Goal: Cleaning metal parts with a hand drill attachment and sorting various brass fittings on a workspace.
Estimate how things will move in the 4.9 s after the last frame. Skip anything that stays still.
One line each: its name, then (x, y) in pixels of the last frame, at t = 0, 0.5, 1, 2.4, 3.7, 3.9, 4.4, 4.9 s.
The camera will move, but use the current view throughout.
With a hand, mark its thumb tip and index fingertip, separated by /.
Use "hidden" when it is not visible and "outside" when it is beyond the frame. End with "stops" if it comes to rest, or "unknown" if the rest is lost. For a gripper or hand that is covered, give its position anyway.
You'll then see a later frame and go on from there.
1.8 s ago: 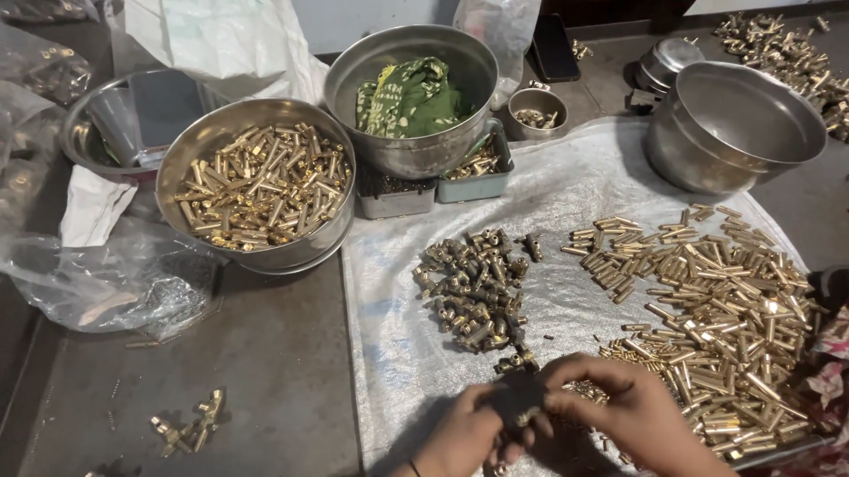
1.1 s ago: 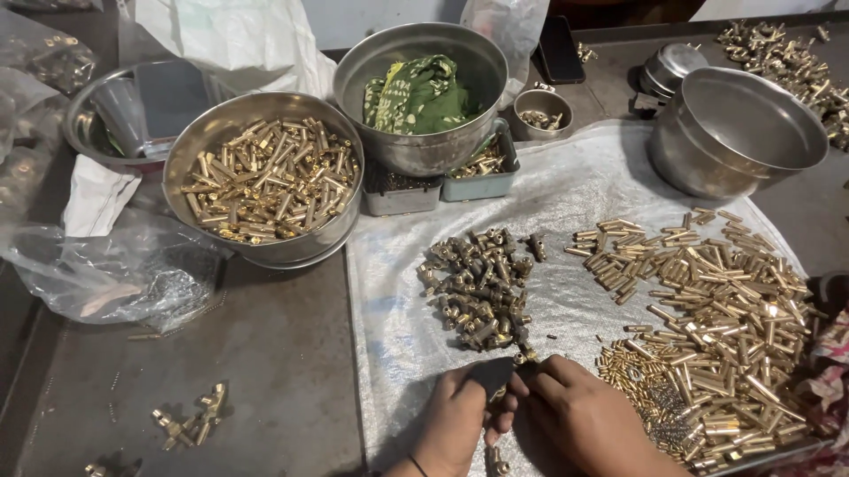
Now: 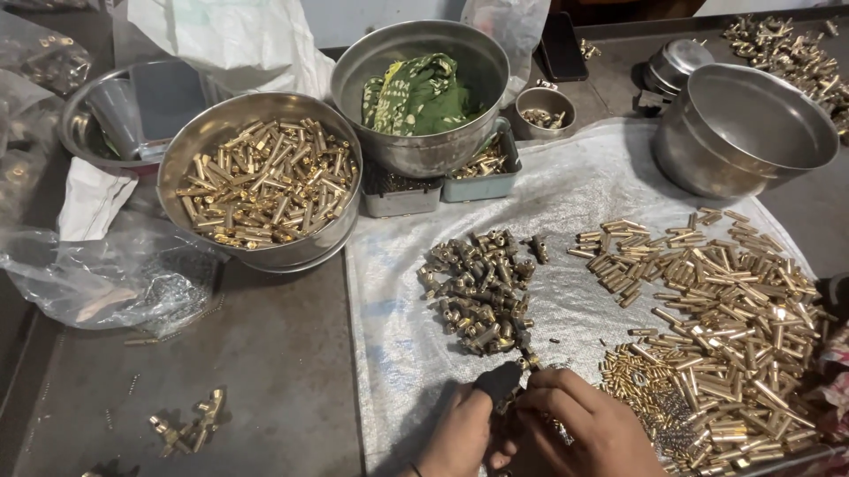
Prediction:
left hand: (501, 371)/(526, 396) (506, 383)/(525, 407) (504, 373)/(530, 399) (508, 374)/(520, 415) (508, 373)/(525, 411) stops

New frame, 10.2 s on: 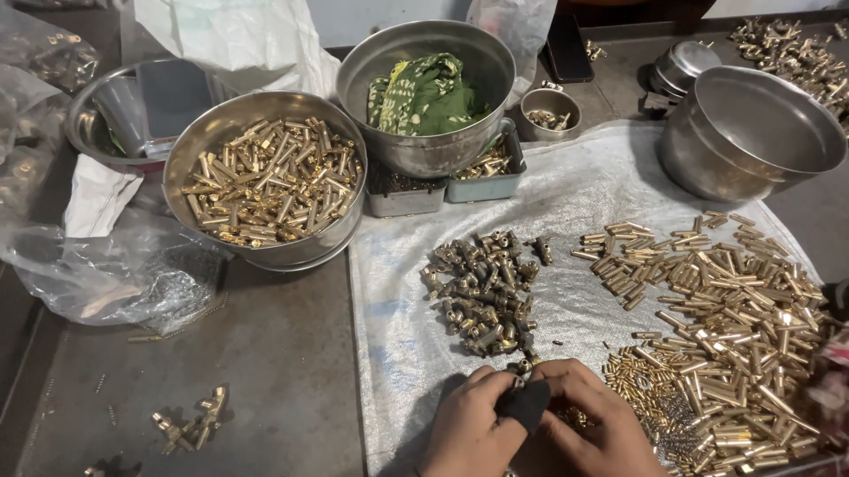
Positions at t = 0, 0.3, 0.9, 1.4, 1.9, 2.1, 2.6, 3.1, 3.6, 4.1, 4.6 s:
brass valve fitting: (517, 383) (513, 374) (498, 390) (507, 401) (513, 410) (516, 411) (520, 403) (527, 448) (515, 402) (412, 370) hidden
brass valve fitting: hidden hidden (504, 473) (504, 473) (504, 473) (504, 473) (504, 473) (506, 440) (508, 412) (403, 377) hidden
left hand: (529, 400)/(518, 386) (516, 397)/(514, 380) (493, 360)/(518, 394) (506, 371)/(527, 408) (519, 376)/(531, 410) (514, 390)/(530, 401) (507, 377)/(530, 404) (490, 382)/(505, 349) (517, 433)/(532, 394) (418, 401)/(430, 364) (242, 435)/(232, 388)
right hand: (544, 419)/(541, 400) (552, 402)/(551, 383) (555, 439)/(540, 411) (558, 418)/(553, 397) (537, 425)/(539, 407) (538, 428)/(540, 408) (539, 429)/(548, 414) (532, 444)/(533, 435) (558, 400)/(552, 388) (602, 401)/(600, 377) (533, 385)/(525, 354)

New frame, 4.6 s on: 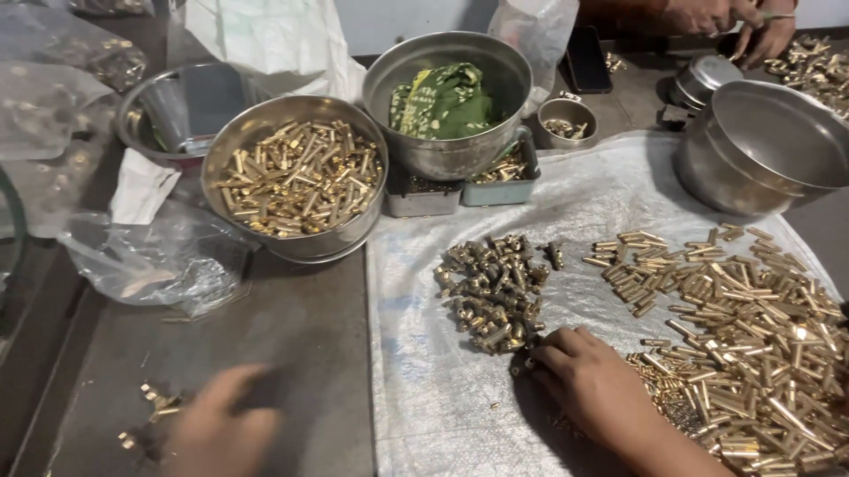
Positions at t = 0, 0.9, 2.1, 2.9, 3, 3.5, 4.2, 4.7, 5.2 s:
brass valve fitting: hidden (469, 312) (522, 360) (538, 380) (545, 377) (555, 386) (505, 360) (516, 366) (526, 384)
left hand: (266, 411)/(259, 367) (474, 337)/(487, 313) (539, 377)/(547, 366) (533, 397)/(548, 368) (541, 392)/(549, 375) (542, 406)/(553, 396) (503, 325)/(520, 374) (505, 341)/(528, 360) (519, 362)/(534, 368)
right hand: (540, 382)/(533, 352) (535, 369)/(520, 341) (639, 338)/(646, 320) (572, 368)/(562, 352) (570, 367)/(558, 352) (580, 379)/(567, 366) (624, 349)/(614, 324) (562, 371)/(553, 354) (548, 376)/(550, 363)

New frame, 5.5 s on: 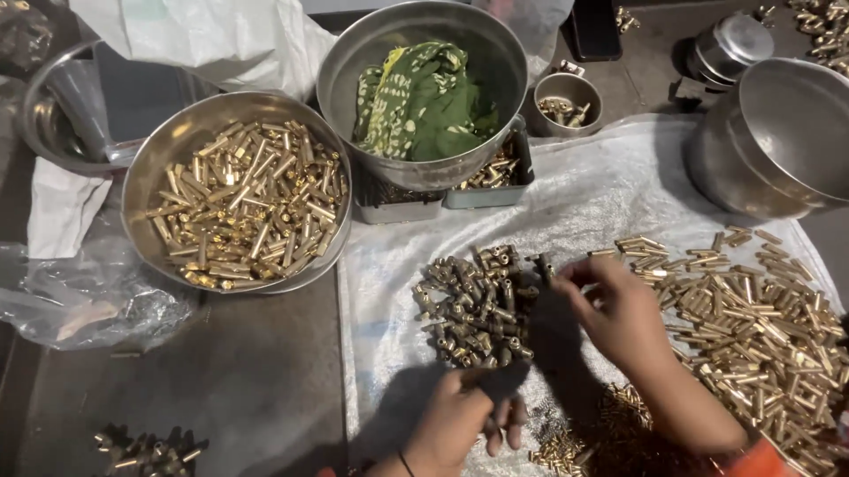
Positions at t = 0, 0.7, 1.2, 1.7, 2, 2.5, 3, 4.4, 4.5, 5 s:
dark brass valve body: (545, 270) (493, 418) (529, 446) (527, 438) (525, 439) (522, 426) (518, 433) (452, 437) (449, 438) (430, 456)
left hand: (512, 371)/(500, 414) (520, 416)/(526, 405) (517, 456)/(525, 421) (520, 457)/(538, 436) (517, 449)/(536, 431) (510, 447)/(535, 419) (513, 445)/(523, 425) (451, 381)/(471, 423) (444, 391)/(465, 407) (444, 402)/(460, 407)
right hand: (559, 288)/(564, 277) (580, 415)/(569, 386) (561, 446)/(548, 428) (673, 360)/(681, 340) (666, 358)/(682, 331) (587, 404)/(583, 385) (534, 405)/(531, 402) (506, 410)/(501, 396) (495, 427)/(482, 407) (477, 439)/(473, 419)

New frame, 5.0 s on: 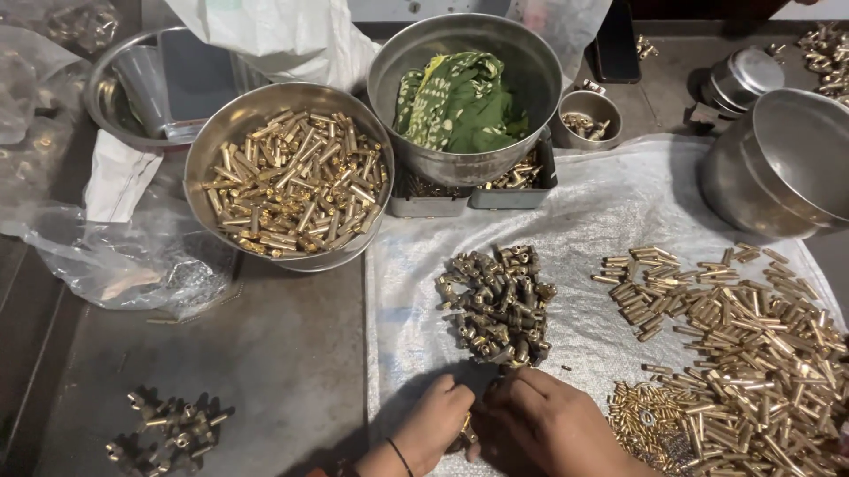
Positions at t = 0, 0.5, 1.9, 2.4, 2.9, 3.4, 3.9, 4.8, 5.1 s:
dark brass valve body: hidden hidden (525, 406) (512, 392) (516, 391) (527, 401) (531, 415) stops
left hand: (472, 388)/(486, 394) (495, 382)/(506, 403) (537, 445)/(543, 389) (514, 406)/(533, 375) (516, 412)/(522, 348) (540, 427)/(550, 397) (506, 432)/(523, 397) (539, 430)/(527, 400) (543, 436)/(540, 424)
right hand: (506, 420)/(503, 400) (529, 386)/(533, 373) (637, 354)/(617, 345) (629, 353)/(623, 337) (587, 371)/(579, 352) (557, 411)/(554, 395) (555, 418)/(556, 404) (634, 411)/(644, 392) (624, 399)/(629, 389)

